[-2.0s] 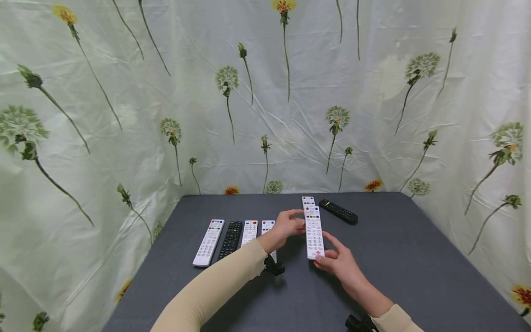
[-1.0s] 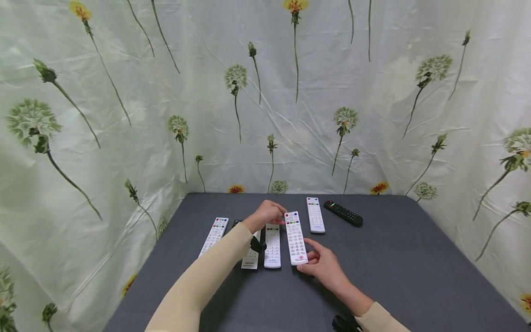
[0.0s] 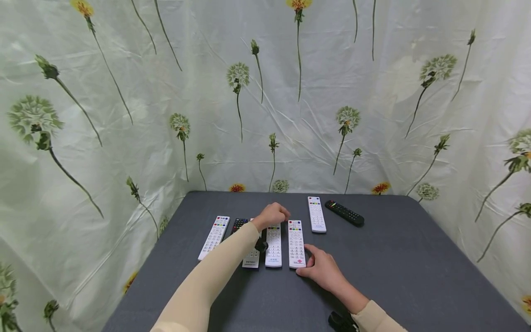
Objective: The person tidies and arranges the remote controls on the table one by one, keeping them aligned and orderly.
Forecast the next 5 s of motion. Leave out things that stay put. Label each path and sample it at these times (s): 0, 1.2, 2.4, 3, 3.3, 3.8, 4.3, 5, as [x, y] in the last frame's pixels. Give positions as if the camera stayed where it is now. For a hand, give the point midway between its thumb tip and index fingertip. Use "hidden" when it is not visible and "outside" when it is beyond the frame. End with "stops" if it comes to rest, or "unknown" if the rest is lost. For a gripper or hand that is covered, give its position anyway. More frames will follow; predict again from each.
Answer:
white remote control: [316, 214] [316, 214] [316, 214] [318, 214] [320, 216] [319, 216] [315, 216] [313, 225]
left hand: [285, 218] [283, 218] [307, 211] [313, 216] [312, 222] [311, 219] [302, 206] [302, 206]
right hand: [299, 261] [297, 261] [320, 224] [323, 229] [323, 228] [323, 226] [320, 226] [318, 241]

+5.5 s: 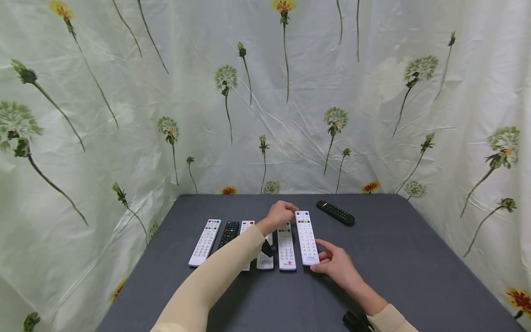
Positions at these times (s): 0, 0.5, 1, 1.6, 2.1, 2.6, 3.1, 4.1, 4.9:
left hand: [294, 215] [290, 214] [292, 218] [291, 219] [293, 212] [311, 212] [324, 217] [330, 221] [325, 214]
right hand: [311, 256] [311, 258] [311, 262] [312, 263] [322, 251] [334, 231] [347, 215] [343, 221] [337, 219]

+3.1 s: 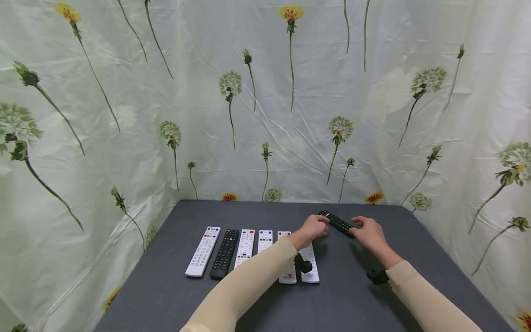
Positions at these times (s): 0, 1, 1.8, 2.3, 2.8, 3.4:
small black remote control: [339, 224] [337, 224] [333, 221] [329, 227] [328, 235] [330, 248]
left hand: [326, 227] [333, 232] [327, 224] [314, 214] [315, 216] [317, 225]
right hand: [350, 226] [346, 232] [340, 230] [336, 236] [333, 252] [333, 267]

